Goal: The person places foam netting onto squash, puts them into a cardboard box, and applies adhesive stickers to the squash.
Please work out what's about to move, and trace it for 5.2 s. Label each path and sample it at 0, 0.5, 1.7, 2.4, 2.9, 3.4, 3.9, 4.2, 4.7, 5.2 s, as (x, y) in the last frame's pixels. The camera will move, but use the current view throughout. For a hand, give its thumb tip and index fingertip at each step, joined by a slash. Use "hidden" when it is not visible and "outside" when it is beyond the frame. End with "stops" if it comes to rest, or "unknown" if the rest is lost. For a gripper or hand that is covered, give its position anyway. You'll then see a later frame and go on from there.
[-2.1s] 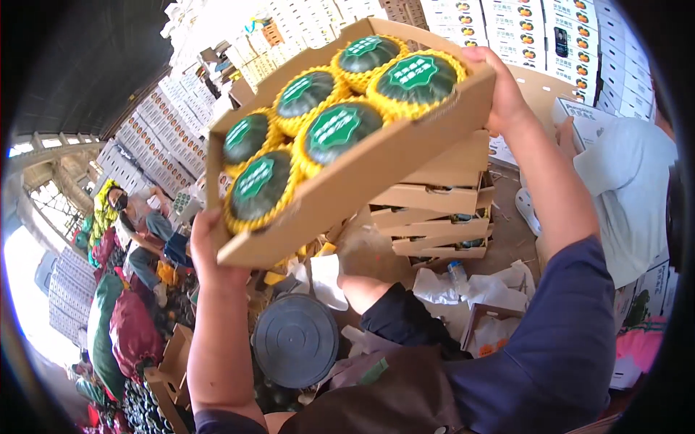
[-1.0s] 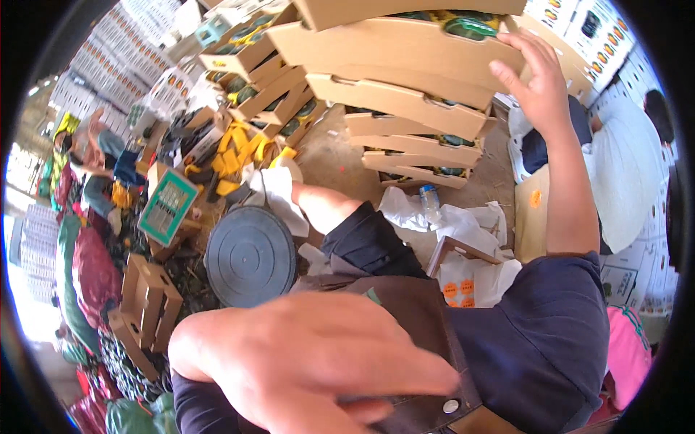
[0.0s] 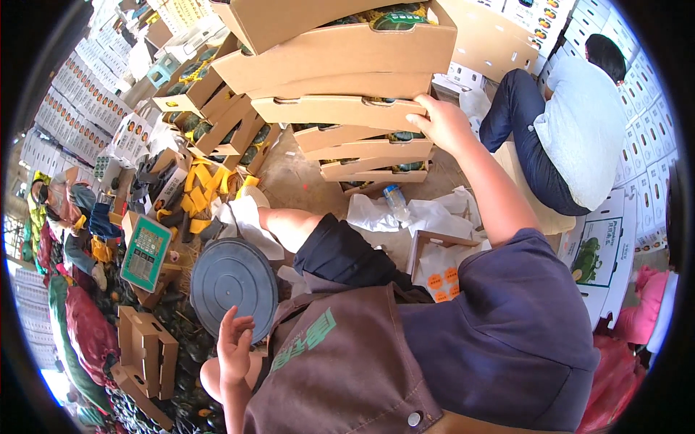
open cardboard tray box: hidden hidden hidden hidden hidden hidden hidden outside (202, 296) (224, 312)
left hand: (248, 334)/(235, 308) (243, 339)/(234, 320) (296, 398)/(294, 397) (320, 401)/(318, 399) outside outside unknown
right hand: (413, 118)/(419, 105) (427, 103)/(435, 97) (218, 265)/(201, 251) (254, 335)/(247, 327) unknown

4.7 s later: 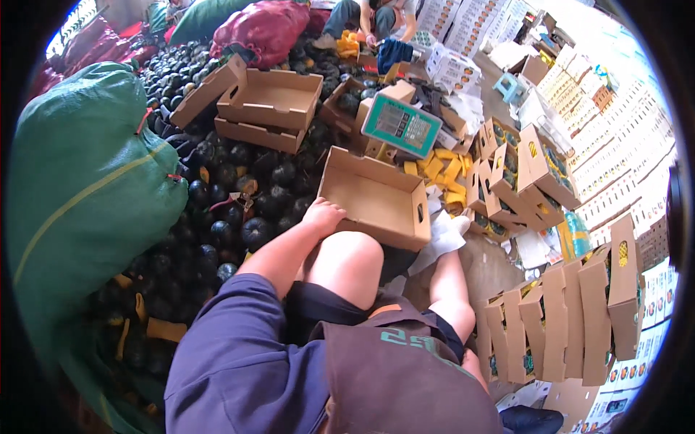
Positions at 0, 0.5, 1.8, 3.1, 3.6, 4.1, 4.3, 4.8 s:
open cardboard tray box: (375, 199) (353, 219) (373, 211) stops
dark green squash: hidden hidden (291, 229) (284, 236) (347, 219) (389, 213) (388, 215) (383, 218)
large green woven sack: (92, 190) (92, 190) (92, 190) (92, 190) (92, 190) (100, 204) (80, 201) (106, 193)
left hand: (335, 223)/(340, 218) (291, 255)/(284, 235) (310, 262)/(309, 262) (279, 227)/(269, 226) (283, 238)/(284, 231) (129, 208)/(122, 201) (120, 164)/(119, 160) (164, 226)/(153, 213)
right hand: (463, 352)/(461, 348) (438, 294)/(440, 284) (387, 258)/(385, 244) (322, 233)/(321, 230) (349, 196)/(337, 201) (390, 190)/(370, 201) (391, 192)/(373, 203) (388, 197)/(373, 206)

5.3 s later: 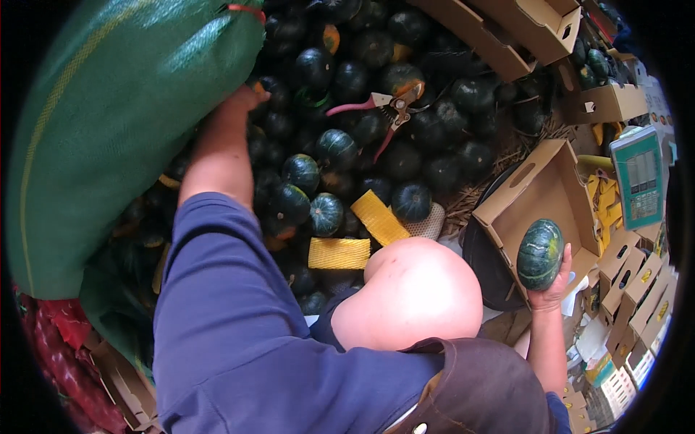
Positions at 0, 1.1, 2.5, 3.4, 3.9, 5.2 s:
dark green squash: (540, 254) (544, 201) stops
dark green squash: (264, 93) (482, 201) (555, 245) stops
dark green squash: hidden hidden hidden (173, 289) (173, 289) (368, 385)
dark green striped squash: hidden hidden hidden hidden (190, 253) (190, 272)
yellow foam net sleeve: (222, 264) (222, 264) (222, 264) (239, 247) (258, 246) (258, 246)
left hand: (263, 91)/(242, 74) (447, 152)/(482, 190) (333, 300)/(332, 295) (286, 259)/(274, 229) (186, 275)/(164, 255) (192, 277)/(178, 261)
right hand: (568, 244)/(546, 234) (503, 220)/(510, 164) (565, 269)/(568, 258) (556, 314)/(557, 305) (548, 330)/(549, 316) outside/(372, 380)

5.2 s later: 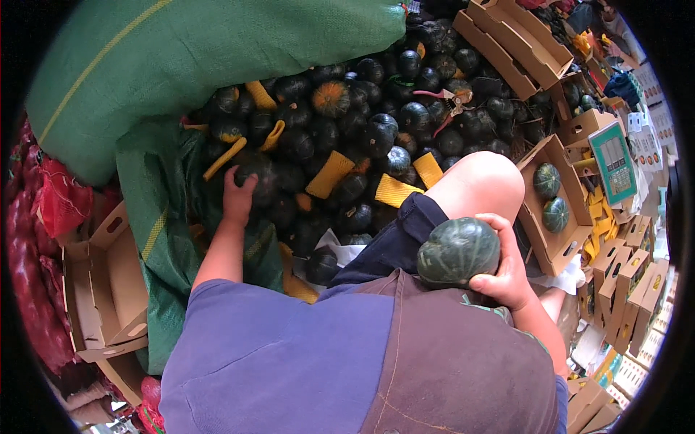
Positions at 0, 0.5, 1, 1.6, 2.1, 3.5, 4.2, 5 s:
dark green squash: (458, 252) (516, 241) (556, 251) (554, 242) stops
dark green striped squash: (253, 176) (461, 210) (526, 215) (517, 231) (544, 211) (539, 206) stops
pale olive-green squash: hidden hidden hidden hidden hidden (496, 257) (520, 250) (519, 248)
dark green striped squash: hidden hidden hidden hidden hidden (226, 127) (226, 127) (257, 127)
yellow foam net sleeve: (225, 157) (225, 157) (225, 157) (225, 157) (225, 157) (267, 131) (276, 131) (307, 159)
left hand: (256, 178)/(244, 162) (448, 197)/(463, 169) (528, 214)/(528, 184) (524, 229)/(525, 199) (484, 268)/(497, 256) (264, 125)/(257, 117) (301, 128)/(286, 114) (265, 132)/(241, 118)
right hand: (473, 282)/(476, 217) (563, 234)/(529, 209) (573, 259)/(573, 243) (534, 237)/(533, 220) (547, 229)/(550, 225) (535, 250)/(501, 215) (552, 240)/(524, 227) (551, 241)/(526, 229)

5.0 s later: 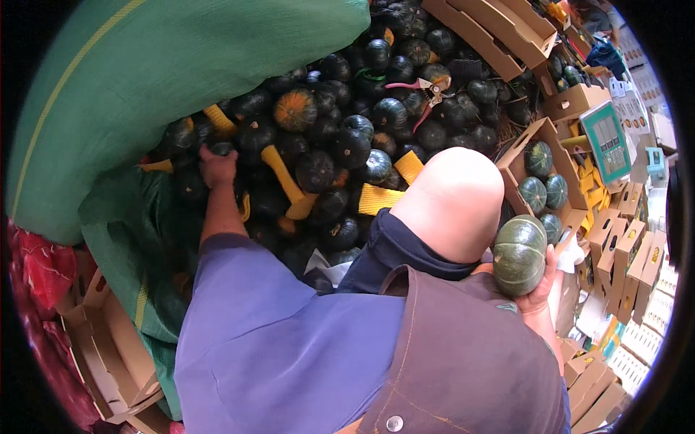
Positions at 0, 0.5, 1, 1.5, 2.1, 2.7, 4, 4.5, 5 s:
pale olive-green squash: (519, 255) (515, 233) (569, 228) (560, 212) (572, 210) stops
dark green striped squash: (220, 153) (393, 107) (561, 149) (567, 159) (566, 167) (542, 170) (534, 173) stops
left hand: (232, 152)/(204, 140) (303, 109)/(349, 95) (491, 116)/(502, 132) (514, 134)/(511, 141) (517, 164)/(520, 145) (500, 167)/(511, 148) (495, 164)/(491, 154) stops
right hand: (552, 246)/(525, 234) (540, 231)/(520, 215) (577, 224)/(581, 225) (568, 213)/(571, 213) (537, 170)/(525, 171) (521, 171)/(522, 174) (550, 208)/(552, 204) (513, 204)/(527, 184) (524, 174)/(540, 165)

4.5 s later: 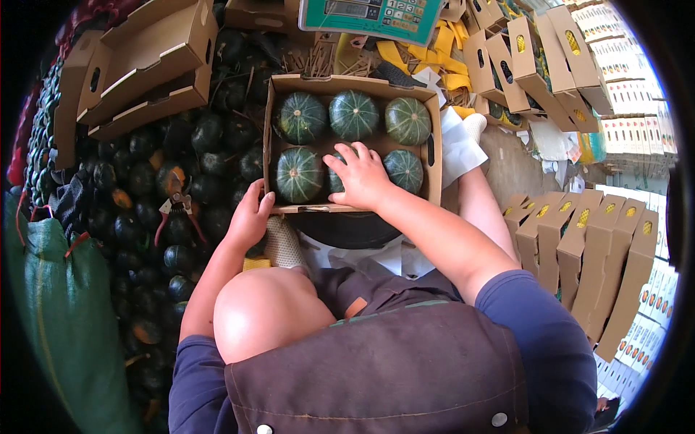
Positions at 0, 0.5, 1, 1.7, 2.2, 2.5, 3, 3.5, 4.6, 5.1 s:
pale olive-green squash: (407, 120) (407, 120) (407, 120) (407, 120) (407, 120) (407, 120) (407, 120) (407, 120) (407, 120) (398, 110)
right hand: (336, 193)/(330, 158) (310, 163)/(320, 127) (289, 140)/(287, 94) (312, 111)/(312, 90) (298, 173)/(310, 146) (296, 194)/(294, 156) (323, 233)/(316, 224) (320, 205)/(316, 196) (386, 154)/(389, 131) (396, 126)/(408, 89)

